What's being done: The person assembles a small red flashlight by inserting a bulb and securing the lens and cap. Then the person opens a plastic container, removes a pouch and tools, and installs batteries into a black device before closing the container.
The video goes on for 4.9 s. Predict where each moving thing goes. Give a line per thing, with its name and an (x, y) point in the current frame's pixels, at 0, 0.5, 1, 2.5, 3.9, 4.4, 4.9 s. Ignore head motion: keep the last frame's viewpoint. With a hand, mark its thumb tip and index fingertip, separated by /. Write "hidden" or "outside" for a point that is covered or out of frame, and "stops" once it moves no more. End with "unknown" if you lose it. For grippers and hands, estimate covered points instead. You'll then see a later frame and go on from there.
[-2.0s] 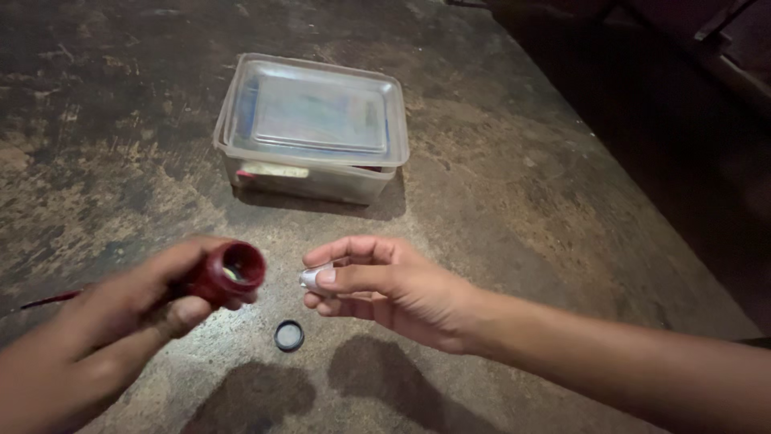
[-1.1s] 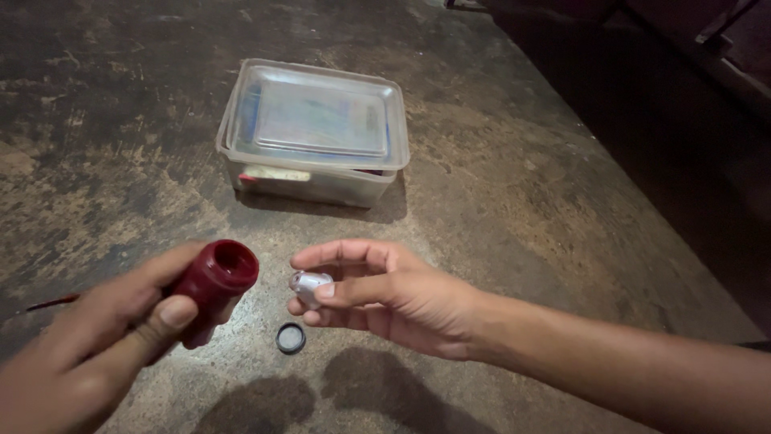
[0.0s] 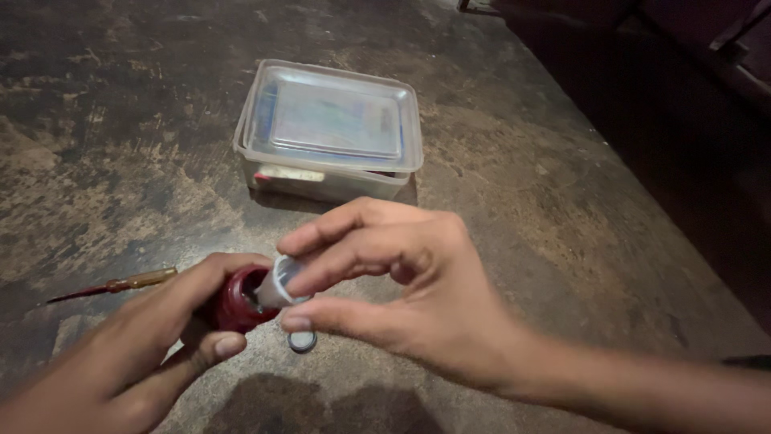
red flashlight body: (235, 301) (246, 295) (242, 295) (217, 287) (238, 295) (241, 298) (244, 301)
silver reflector cone: (278, 285) (308, 258) (276, 285) (220, 267) (243, 274) (245, 278) (249, 281)
black ring cap: (301, 340) (301, 340) (301, 340) (294, 342) (318, 378) (328, 378) (315, 366)
left hand: (243, 337)/(268, 283) (253, 340)/(274, 276) (261, 338)/(282, 265) (222, 318)/(237, 262) (247, 322)/(257, 273) (246, 326)/(256, 279) (252, 330)/(261, 283)
right hand: (303, 319)/(297, 296) (325, 289)/(321, 236) (284, 338)/(278, 297) (310, 341)/(289, 328) (324, 382)/(316, 375) (322, 372)/(307, 367) (318, 362)/(300, 360)

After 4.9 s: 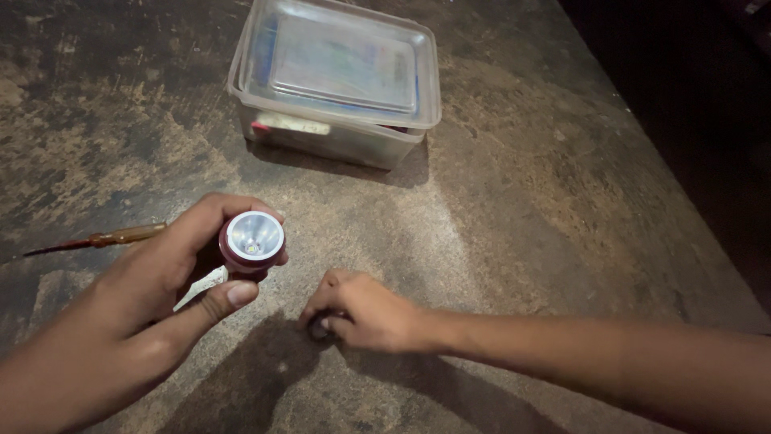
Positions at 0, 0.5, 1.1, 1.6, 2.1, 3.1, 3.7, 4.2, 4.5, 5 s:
red flashlight body: (248, 257) (251, 261) (254, 263) (254, 263) (245, 322) (266, 326) (262, 320) (274, 321) (275, 321) (277, 327)
silver reflector cone: (254, 235) (258, 240) (260, 241) (260, 242) (264, 311) (285, 319) (270, 311) (285, 317) stops
black ring cap: (320, 328) (328, 334) (325, 330) (320, 340) (329, 295) hidden (362, 357) stops
clear round lens: hidden hidden hidden hidden hidden hidden hidden (308, 310) (302, 313) (292, 319)
left hand: (257, 290)/(268, 238) (259, 294)/(268, 245) (262, 297)/(271, 246) (262, 296)/(272, 248) (266, 350)/(266, 316) (282, 360)/(292, 319) (279, 347)/(288, 305) (280, 348)/(303, 305) (281, 351)/(296, 314) (272, 354)/(288, 316)
right hand: (325, 325)/(305, 322) (330, 319)/(319, 316) (337, 324)/(314, 323) (332, 331)/(322, 329) (333, 271)/(316, 281) (332, 329)/(322, 324) (340, 308)/(321, 296) (305, 338)/(278, 291) (300, 350)/(279, 296) (292, 357)/(274, 307)

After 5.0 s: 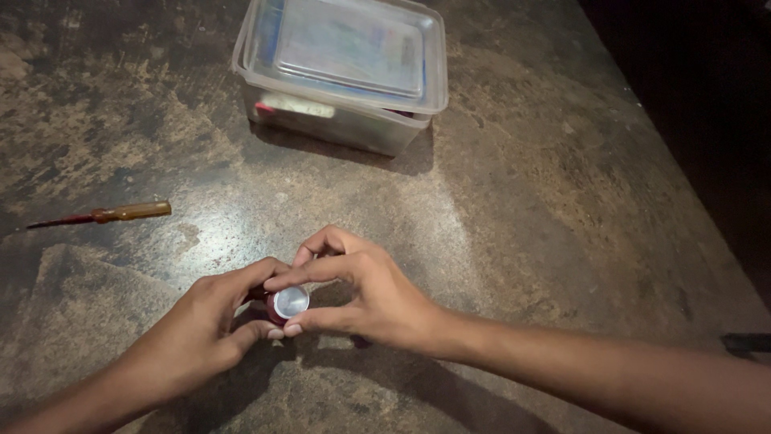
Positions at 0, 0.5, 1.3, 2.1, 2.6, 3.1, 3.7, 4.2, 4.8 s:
red flashlight body: (277, 309) (275, 293) (279, 297) (280, 297) (282, 301) (279, 296) (277, 298) (280, 297) (283, 292)
clear round lens: (293, 300) (295, 288) (302, 268) (293, 295) (295, 299) (291, 293) stops
left hand: (271, 335)/(288, 298) (274, 314)/(286, 290) (277, 319)/(302, 281) (285, 317)/(308, 284) (287, 322)/(313, 284) (281, 317)/(305, 284) (282, 315)/(304, 278) (287, 312)/(304, 280) (278, 314)/(305, 273)
right hand: (292, 337)/(275, 288) (296, 320)/(281, 273) (307, 279)/(291, 256) (303, 290)/(297, 277) (306, 289)/(299, 279) (301, 288)/(287, 268) (295, 320)/(274, 285) (295, 317)/(277, 288) (327, 280)/(319, 249)

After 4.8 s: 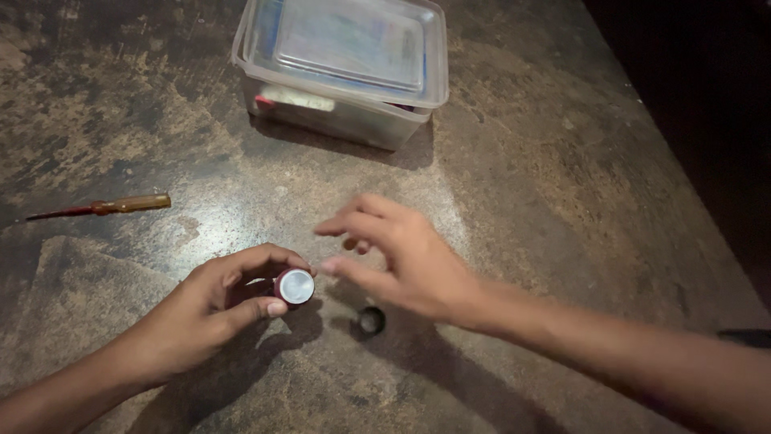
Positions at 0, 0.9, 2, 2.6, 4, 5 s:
black ring cap: (371, 319) (365, 317) (370, 311) (349, 251) (293, 275) (275, 290)
right hand: (331, 275)/(323, 244) (377, 346)/(343, 330) (383, 330)/(363, 300) (352, 278)/(345, 237) (323, 302)/(306, 250) (311, 308)/(278, 265)

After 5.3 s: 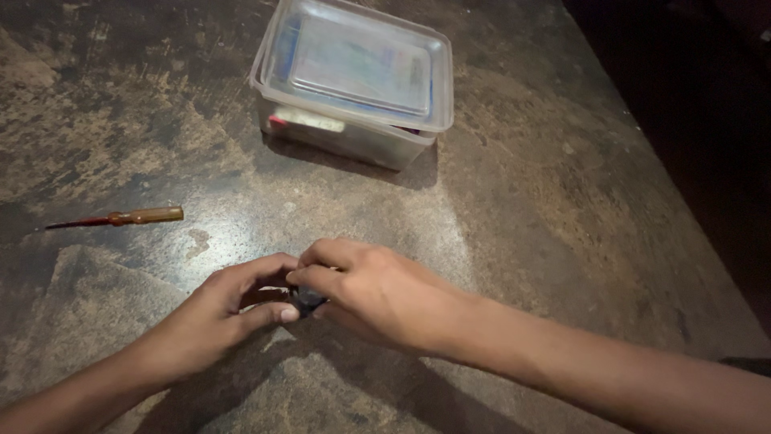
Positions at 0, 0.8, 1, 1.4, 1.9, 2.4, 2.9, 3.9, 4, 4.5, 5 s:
red flashlight body: (295, 298) (298, 200) (299, 144) outside hidden outside outside outside outside hidden hidden
black ring cap: (307, 298) (329, 162) (315, 115) outside hidden hidden hidden outside hidden hidden hidden
left hand: (302, 312)/(313, 289) (303, 235)/(274, 220) (326, 176)/(305, 149) (207, 55)/(187, 35) unknown
right hand: (325, 317)/(294, 274) (327, 179)/(334, 169) (323, 90)/(351, 114) outside unknown

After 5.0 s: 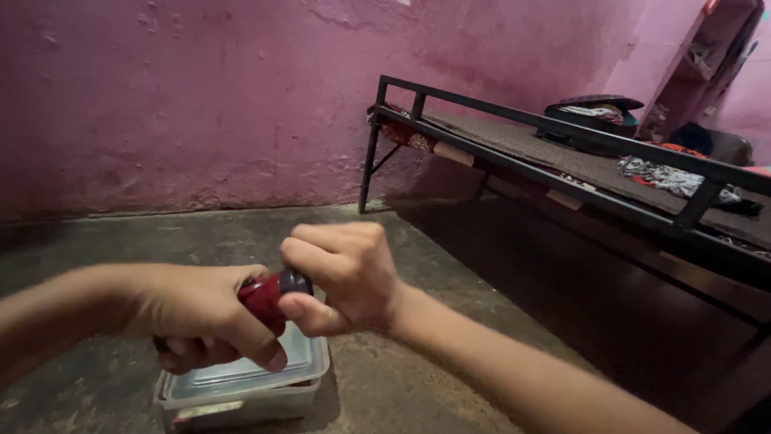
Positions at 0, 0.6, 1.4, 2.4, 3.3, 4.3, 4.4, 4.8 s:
red flashlight body: (259, 300) (243, 273) (246, 255) (278, 276) (259, 259) (213, 280) (206, 287) (199, 295)
silver reflector cone: hidden hidden hidden (268, 264) (256, 254) (211, 278) (204, 284) (198, 291)
black ring cap: (295, 285) hidden hidden (270, 266) (257, 256) (211, 278) (204, 284) (198, 293)
clear round lens: hidden hidden hidden (268, 263) (256, 254) (211, 278) (204, 284) (198, 291)
left hand: (270, 360)/(249, 335) (274, 322)/(244, 309) (272, 297)/(245, 296) (255, 311)/(251, 308) (244, 271)/(246, 259) (233, 324)/(256, 263) (223, 329)/(247, 264) (208, 347)/(233, 281)
right hand: (286, 299)/(303, 266) (252, 241)/(276, 251) (267, 222)/(290, 249) (276, 298)/(281, 262) (264, 283)/(251, 240) (219, 305)/(213, 266) (211, 310)/(202, 268) (207, 323)/(209, 280)

